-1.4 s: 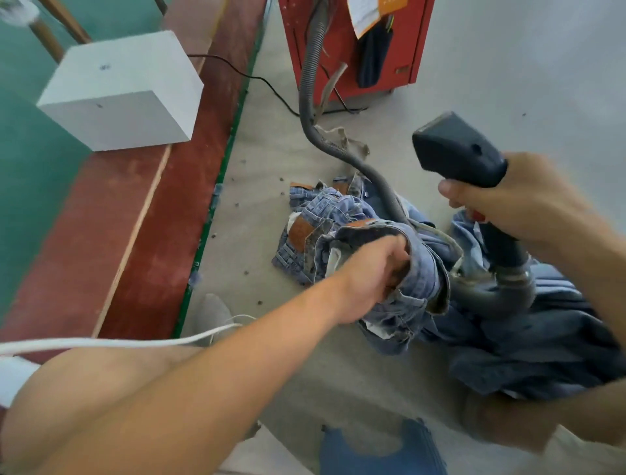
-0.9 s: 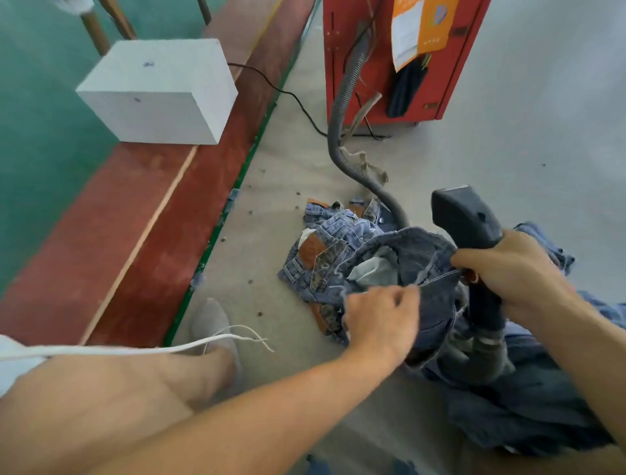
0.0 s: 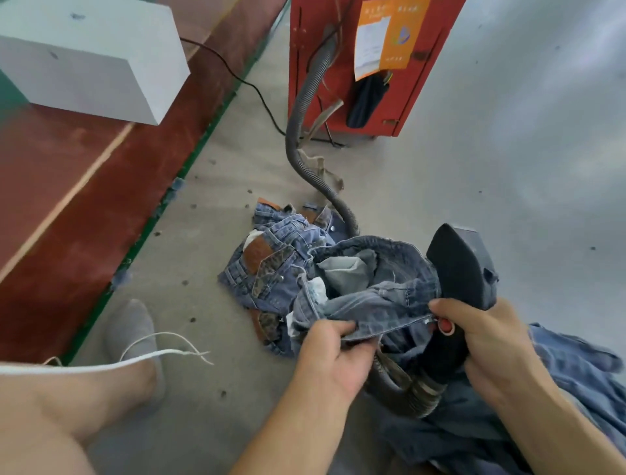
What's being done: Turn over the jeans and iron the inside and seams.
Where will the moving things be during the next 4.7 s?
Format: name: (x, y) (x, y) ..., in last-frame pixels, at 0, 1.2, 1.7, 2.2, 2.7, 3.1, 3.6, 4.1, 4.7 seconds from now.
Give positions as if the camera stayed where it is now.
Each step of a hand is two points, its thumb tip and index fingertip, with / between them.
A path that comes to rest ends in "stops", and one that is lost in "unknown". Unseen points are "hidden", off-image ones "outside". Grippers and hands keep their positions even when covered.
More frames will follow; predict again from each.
black handheld tool with grey hose: (462, 279) (426, 296) (401, 307) (403, 298) (408, 305) (447, 248) (419, 267) (427, 273) (414, 296)
blue jeans: (370, 294) (343, 291) (344, 299) (349, 307) (350, 317) (337, 371) (326, 383) (310, 392) (322, 384)
left hand: (364, 323)/(370, 301) (361, 305)/(353, 282) (351, 310)/(351, 291) (355, 321)/(358, 302) (355, 338)/(360, 314) (266, 327)/(276, 300) (280, 404)/(296, 344) (287, 304)/(286, 318) (318, 335)/(321, 312)
right hand: (427, 306)/(439, 302) (408, 326)/(426, 296) (391, 330)/(405, 316) (395, 327)/(407, 315) (401, 338)/(409, 318) (425, 274)/(438, 257) (409, 285)/(413, 235) (413, 294)/(402, 253) (407, 322)/(414, 284)

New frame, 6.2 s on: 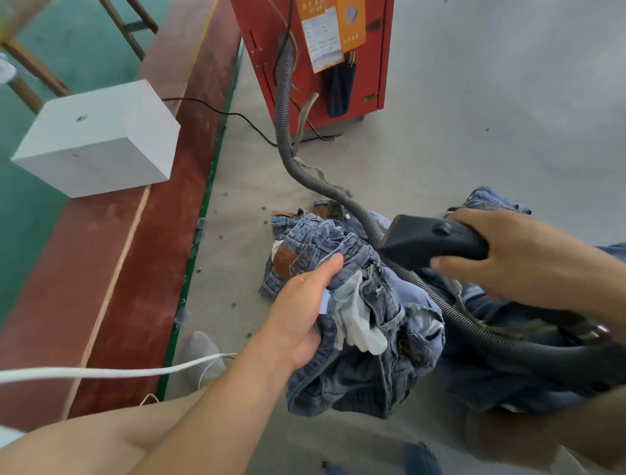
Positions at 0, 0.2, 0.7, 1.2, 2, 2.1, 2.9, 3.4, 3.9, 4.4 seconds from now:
black handheld tool with grey hose: (437, 241) (413, 235) (427, 227) (416, 238) (438, 200) (411, 234) (417, 212) (434, 257) (434, 222) (443, 228)
blue jeans: (370, 338) (372, 340) (377, 338) (393, 357) (367, 339) (374, 346) (393, 357) (390, 343) (387, 346) (391, 351)
left hand: (342, 259)/(360, 270) (353, 266)/(372, 279) (350, 264)/(374, 277) (353, 269)/(373, 270) (342, 269)/(350, 282) (343, 262)/(357, 275) (384, 271)/(388, 269) (384, 270)/(374, 281) (376, 274)/(369, 285) (386, 266)/(383, 268)
right hand: (430, 262)/(437, 250) (406, 255)/(422, 248) (420, 245)/(435, 239) (380, 292)/(418, 239) (412, 256)/(435, 220) (384, 300)/(411, 238) (399, 236)/(426, 210) (432, 274)/(449, 270) (424, 235)/(439, 246) (437, 247)/(454, 252)

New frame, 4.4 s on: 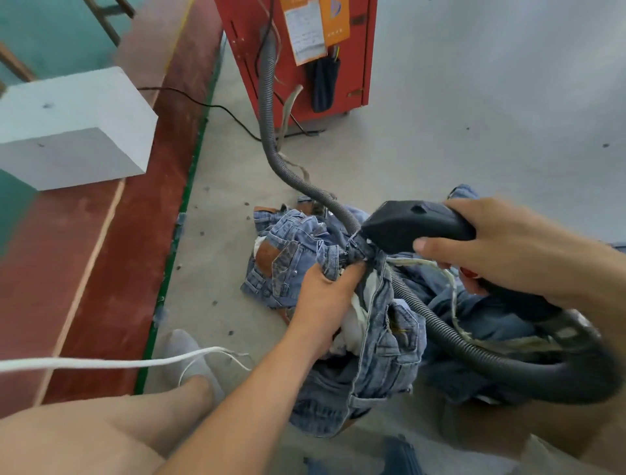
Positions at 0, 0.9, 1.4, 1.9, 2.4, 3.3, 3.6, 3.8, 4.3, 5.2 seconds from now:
black handheld tool with grey hose: (421, 225) (450, 190) (399, 207) (393, 278) (329, 255) (365, 166) (377, 136) (386, 214) (368, 214) (427, 165)
blue jeans: (370, 348) (345, 332) (364, 331) (349, 324) (346, 326) (461, 311) (508, 304) stops
blue jeans: (296, 253) (296, 253) (296, 253) (296, 253) (296, 253) (296, 253) (296, 253) (316, 227) (317, 223) (466, 372)
left hand: (365, 263)/(363, 265) (312, 256)/(333, 261) (330, 322)/(289, 342) (285, 312)/(290, 306) (282, 323)/(289, 312) unknown
right hand: (414, 244)/(431, 249) (432, 214)/(444, 214) (414, 220)/(384, 180) (405, 278)/(395, 266) (333, 270)/(329, 248) unknown

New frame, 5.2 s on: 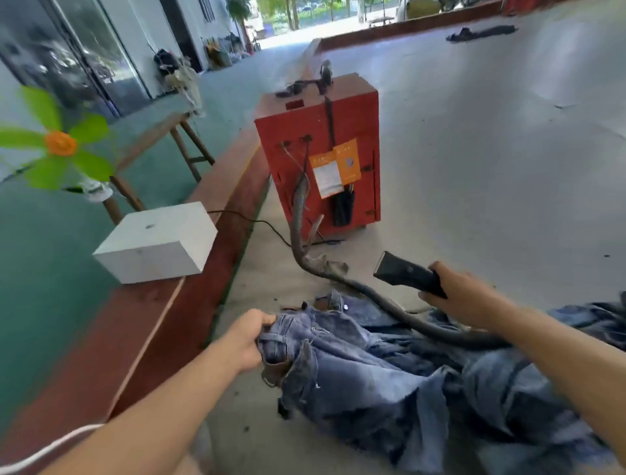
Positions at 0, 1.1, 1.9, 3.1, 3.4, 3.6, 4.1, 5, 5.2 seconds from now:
black handheld tool with grey hose: (411, 275) (378, 339) (356, 360) (328, 355) (342, 330) (323, 366) (324, 339) (358, 330) (342, 324)
blue jeans: (347, 377) (318, 389) (312, 386) (301, 391) (306, 386) (306, 398) (308, 386) (322, 399) (320, 399)
left hand: (277, 320)/(290, 328) (290, 362)/(299, 368) (275, 360)/(286, 360) (290, 384)/(310, 365) (289, 392)/(313, 377) (286, 411)/(309, 408) (302, 412)/(334, 393) (299, 410)/(304, 411) (301, 437)/(298, 431)
right hand: (419, 293)/(428, 281) (386, 347)/(382, 328) (365, 366)/(364, 351) (335, 370)/(339, 349) (347, 346)/(357, 331) (327, 379)/(341, 358) (325, 357)/(340, 343) (363, 340)/(359, 320) (359, 327)/(341, 310)

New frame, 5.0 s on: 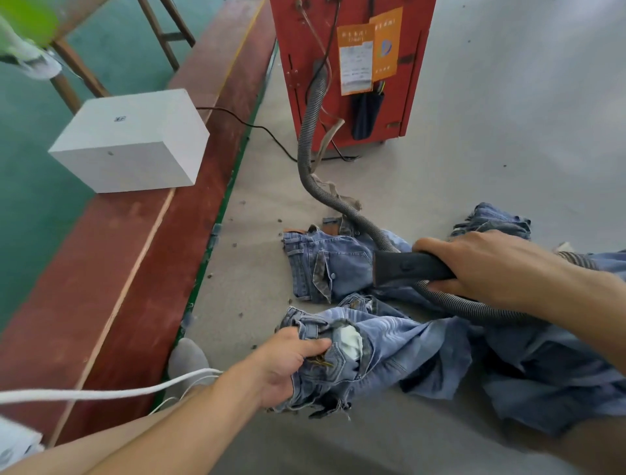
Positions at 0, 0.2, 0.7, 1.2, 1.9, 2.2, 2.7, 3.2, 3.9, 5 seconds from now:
black handheld tool with grey hose: (414, 268) (396, 261) (390, 301) (369, 311) (390, 309) (413, 274) (404, 291) (392, 314) (418, 259) (395, 296)
blue jeans: (377, 351) (377, 352) (376, 344) (377, 347) (384, 345) (388, 341) (388, 343) (390, 348) (386, 345) (367, 358)
left hand: (330, 349)/(331, 348) (333, 377)/(326, 368) (328, 363)/(342, 332) (328, 343)/(351, 323) (329, 356)/(361, 339) (330, 358)/(360, 341) (322, 370)/(354, 367) (330, 368)/(355, 369) (353, 373)/(383, 350) (341, 333)/(346, 328)
right hand: (420, 281)/(416, 257) (421, 266)/(395, 243) (403, 304)/(391, 289) (385, 313)/(370, 293) (405, 309)/(394, 294) (429, 284)/(417, 267) (420, 294)/(406, 277) (413, 317)/(395, 302) (434, 273)/(416, 253) (407, 309)/(411, 283)

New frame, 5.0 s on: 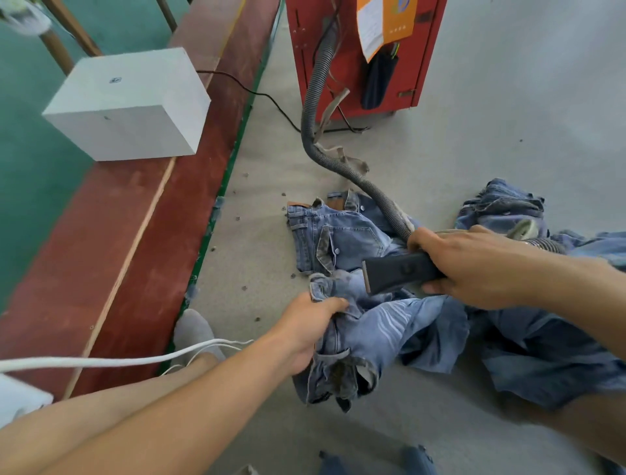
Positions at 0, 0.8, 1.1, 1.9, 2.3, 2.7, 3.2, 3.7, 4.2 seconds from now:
black handheld tool with grey hose: (403, 270) (392, 268) (403, 243) (383, 263) (425, 279) (438, 257) (450, 255) (421, 275) (385, 279)
blue jeans: (372, 331) (376, 325) (381, 315) (376, 323) (378, 336) (384, 291) (392, 298) (386, 304) (372, 309)
left hand: (346, 306)/(350, 301) (348, 308)/(364, 282) (346, 306)/(365, 277) (341, 260)/(356, 289) (342, 303)/(357, 321) (350, 269)/(365, 270) (369, 293)/(375, 280) (362, 299)/(372, 277) (340, 263)/(366, 261)
right hand: (415, 284)/(420, 258) (405, 282)/(390, 256) (417, 261)/(404, 235) (399, 276)/(386, 252) (439, 289)/(424, 267) (446, 265)/(438, 245) (461, 267)/(448, 247) (436, 280)/(425, 261) (400, 294)/(383, 266)

